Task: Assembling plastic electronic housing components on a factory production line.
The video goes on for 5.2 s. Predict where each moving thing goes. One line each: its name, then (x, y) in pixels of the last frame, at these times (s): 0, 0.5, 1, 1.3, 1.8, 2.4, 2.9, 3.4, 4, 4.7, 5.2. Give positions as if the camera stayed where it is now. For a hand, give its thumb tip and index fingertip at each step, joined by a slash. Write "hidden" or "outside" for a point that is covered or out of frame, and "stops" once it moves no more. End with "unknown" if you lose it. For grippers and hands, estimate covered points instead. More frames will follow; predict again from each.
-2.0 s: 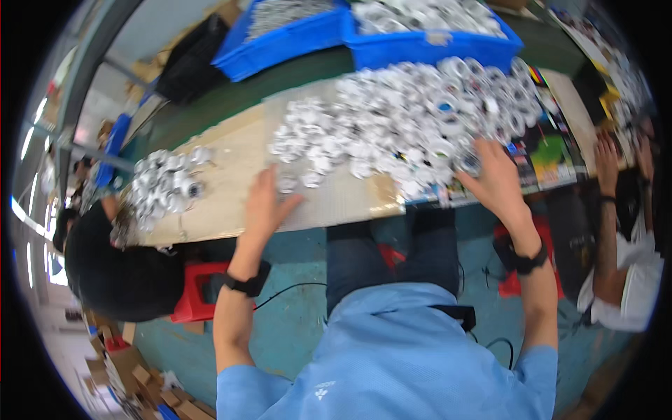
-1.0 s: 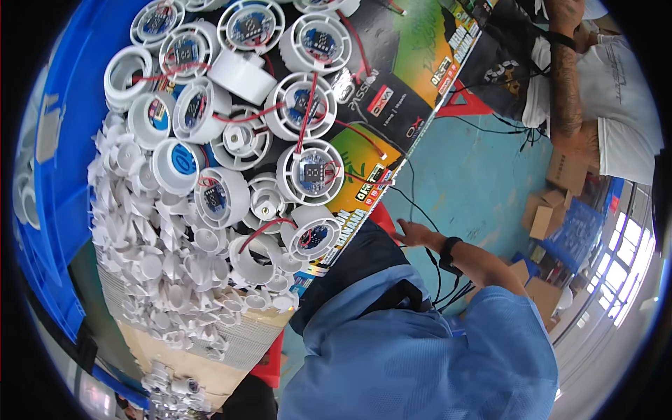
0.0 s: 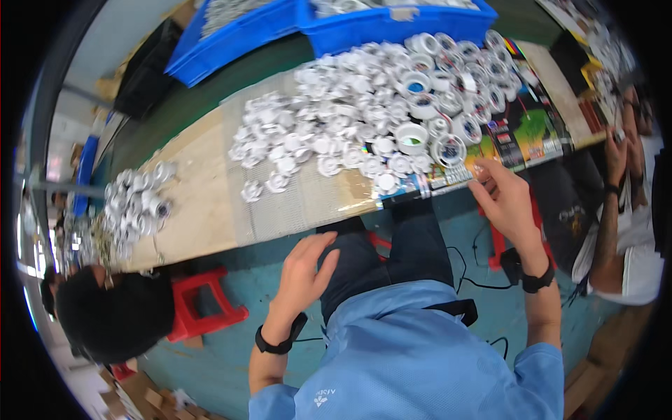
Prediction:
white wired motor housing: (448, 151) (438, 137) (401, 173) (363, 189) (361, 193) (347, 193) (347, 179) (349, 195) (352, 219) (333, 209) (336, 224)
white ring cover: (411, 139) (411, 139) (411, 139) (411, 139) (411, 139) (405, 126) (384, 173) (372, 190) (375, 213) (338, 185) (341, 202)
white fan impeller: hidden (368, 158) (341, 184) (344, 189) (346, 200) (351, 213) (365, 185) hidden hidden hidden hidden
left hand: (335, 253)/(332, 233) (392, 185)/(391, 158) (334, 164)/(353, 165) (331, 163)/(358, 153) (331, 172)/(366, 159) (342, 188)/(348, 175) (341, 167)/(358, 166) (340, 179)/(359, 182) (348, 205)/(368, 197) (293, 188)/(328, 173) (301, 193)/(342, 197)
right hand: (471, 193)/(478, 166) (426, 151)/(440, 116) (399, 199)/(425, 120) (365, 223)/(366, 162) (364, 223)/(364, 163) (414, 143)/(413, 132) (381, 207)/(383, 144) (377, 227)/(375, 170) (381, 256)/(380, 195) (363, 234)/(368, 181) (362, 246)/(363, 200)

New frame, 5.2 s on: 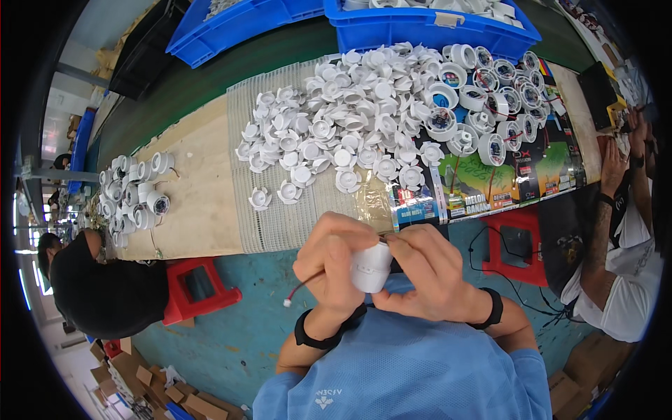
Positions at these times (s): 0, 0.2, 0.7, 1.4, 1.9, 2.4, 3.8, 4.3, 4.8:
white wired motor housing: (366, 277) (349, 250) (208, 219) (225, 214) (273, 35) stops
white ring cover: (374, 256) (351, 229) (295, 215) (232, 198) (240, 31) stops
white wired motor housing: (440, 123) (440, 123) (440, 123) (440, 123) (440, 123) (440, 123) (403, 242) (374, 242) (376, 216)
white ring cover: (441, 98) (441, 98) (441, 98) (441, 98) (441, 98) (441, 98) (441, 98) (441, 98) (459, 150)
white fan impeller: (260, 198) (260, 198) (260, 198) (260, 198) (260, 198) (239, 199) (388, 240) (355, 248) (382, 220)
left hand: (330, 240)/(369, 236) (303, 225)/(338, 210) (206, 205)/(203, 210) (218, 191)/(240, 192) (261, 170)/(249, 157) (243, 199)/(242, 189) (389, 204)/(420, 202) (363, 215)/(395, 219) (356, 184)/(394, 198)
right hand: (381, 281)/(390, 243) (363, 267)/(374, 230) (369, 272)/(368, 247) (396, 263)/(398, 245) (402, 271)/(405, 253) (469, 173)/(476, 159) (407, 276)/(414, 216) (433, 202)/(435, 165) (466, 170)/(474, 159)

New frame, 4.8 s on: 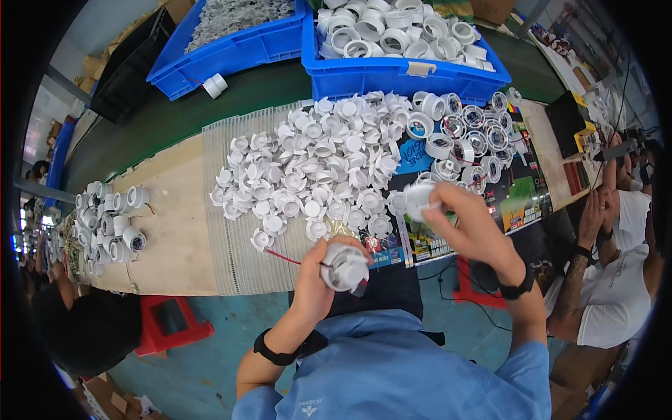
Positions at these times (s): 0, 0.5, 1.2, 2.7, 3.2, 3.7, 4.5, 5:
white wired motor housing: (342, 265) (350, 263) (347, 274) (344, 276) (353, 305) (327, 236) (254, 89) (254, 89)
white ring cover: (420, 201) (407, 265) (378, 274) (354, 257) (358, 289) (340, 221) (263, 95) (263, 95)
white fan impeller: (348, 272) (367, 263) (359, 275) hidden hidden hidden hidden hidden
white wired motor housing: (445, 170) (445, 170) (445, 170) (445, 170) (445, 170) (445, 170) (432, 169) (398, 276)
white fan impeller: (317, 230) (317, 230) (317, 230) (317, 230) (317, 230) hidden hidden (338, 273)
left hand: (322, 236)/(359, 247) (352, 247)/(359, 240) (345, 256)/(354, 252) (307, 243)/(336, 235) (310, 266)/(351, 277) (300, 208)/(335, 206) (319, 227)/(315, 212) (337, 246)/(351, 255)
right hand: (427, 218)/(435, 207) (397, 287)/(408, 236) (382, 296)/(385, 249) (358, 289)/(374, 256) (359, 310)/(372, 274) (368, 279)/(384, 233) (436, 185)/(424, 153) (399, 289)/(401, 255)

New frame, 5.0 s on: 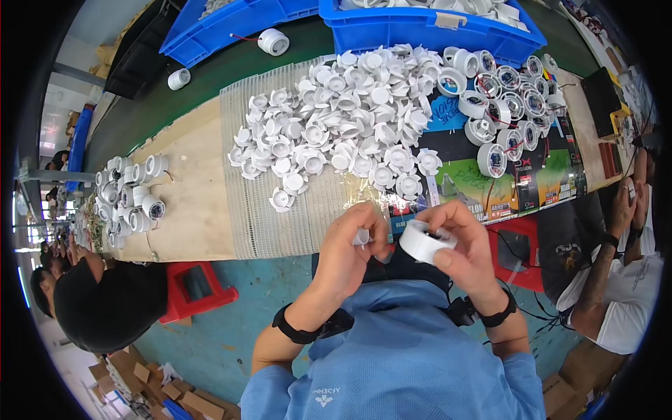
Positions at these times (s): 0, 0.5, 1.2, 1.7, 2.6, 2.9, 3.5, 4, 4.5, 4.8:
white wired motor housing: (426, 243) (406, 248) (392, 270) (367, 229) (377, 226) (369, 244) (377, 261) (373, 267) (373, 255) (379, 262)
white ring cover: (452, 82) (452, 82) (452, 82) (452, 82) (411, 243) (398, 244) (401, 260) (393, 263) (383, 236) (386, 245)
white fan impeller: (361, 237) (376, 256) (370, 270) hidden hidden hidden hidden hidden hidden hidden
left hand: (361, 207)/(376, 218) (381, 223)/(404, 201) (368, 236)/(401, 215) (377, 235)/(367, 219) (392, 226)/(392, 210) (372, 226)/(380, 220) (374, 249)/(385, 232) (366, 254)/(378, 237) (336, 211)/(371, 209) (333, 216)/(377, 232)
right hand: (427, 258)/(430, 220) (409, 268)/(408, 211) (392, 304)/(395, 240) (428, 172)/(414, 143) (431, 239)/(416, 227) (405, 271)/(406, 215) (403, 289)/(408, 241) (389, 302)/(391, 242) (384, 271)/(401, 232) (387, 274)/(401, 239)

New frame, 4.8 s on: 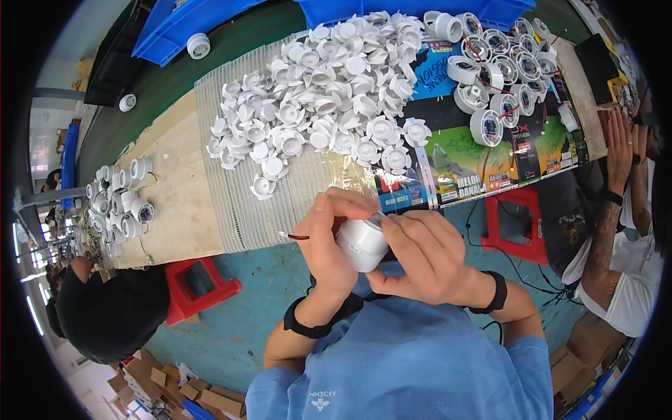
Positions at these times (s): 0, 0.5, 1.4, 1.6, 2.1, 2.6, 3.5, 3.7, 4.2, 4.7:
white wired motor housing: (357, 255) (182, 250) (207, 239) (207, 222) (138, 92) stops
white ring cover: (365, 234) (187, 231) (209, 220) (206, 201) (138, 101) stops
white wired motor housing: (486, 127) (486, 127) (486, 127) (486, 127) (486, 127) (486, 127) (406, 231) (403, 243) (388, 228) (395, 224)
white fan impeller: hidden (262, 189) (262, 189) (262, 189) (262, 200) (263, 212) (385, 232) (384, 242) hidden hidden
left hand: (309, 203)/(361, 216) (159, 231)/(172, 228) (186, 218)/(209, 213) (188, 201)/(215, 197) (271, 186)/(255, 169) (251, 196)/(259, 200) (385, 190)/(421, 186) (383, 199)/(419, 192) (407, 252)/(400, 197) (386, 197)/(406, 192)
right hand: (378, 261)/(388, 222) (352, 267)/(345, 231) (401, 251)/(400, 232) (397, 257)/(396, 238) (410, 254)/(410, 238) (489, 142)/(504, 120) (409, 264)/(412, 199) (407, 278)/(410, 210) (401, 236)/(385, 199) (467, 41)/(473, 20)

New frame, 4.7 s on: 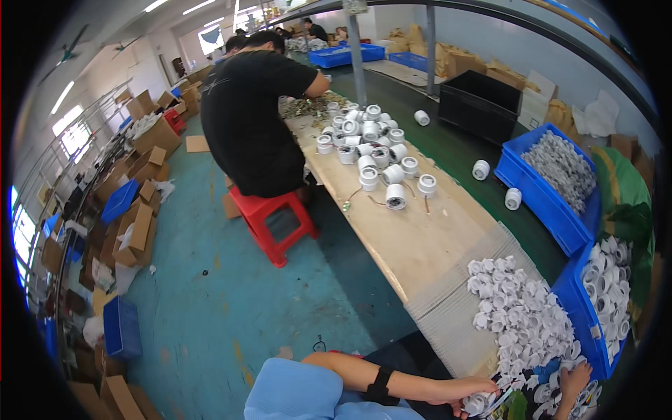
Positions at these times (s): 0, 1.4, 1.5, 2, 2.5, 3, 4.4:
white wired motor housing: (478, 402) (513, 385) (513, 385) (524, 383) (533, 383) (513, 378) (583, 288)
white ring cover: hidden (540, 386) (532, 389) (534, 388) (540, 387) (523, 374) (583, 296)
white fan impeller: hidden (483, 319) (483, 319) (483, 319) (483, 319) (483, 319) (469, 352)
left hand: (496, 389)/(494, 397) (500, 384)/(501, 389) (497, 384)/(497, 389) (496, 389)/(495, 391) (496, 391)/(495, 391) (481, 355)/(490, 379) (478, 338)/(470, 356)
right hand: (569, 369)/(584, 362) (488, 413)/(519, 394) (480, 416)/(514, 394) (467, 419)/(503, 399) (464, 417)/(503, 398) (472, 393)/(510, 383) (537, 399)/(560, 394)

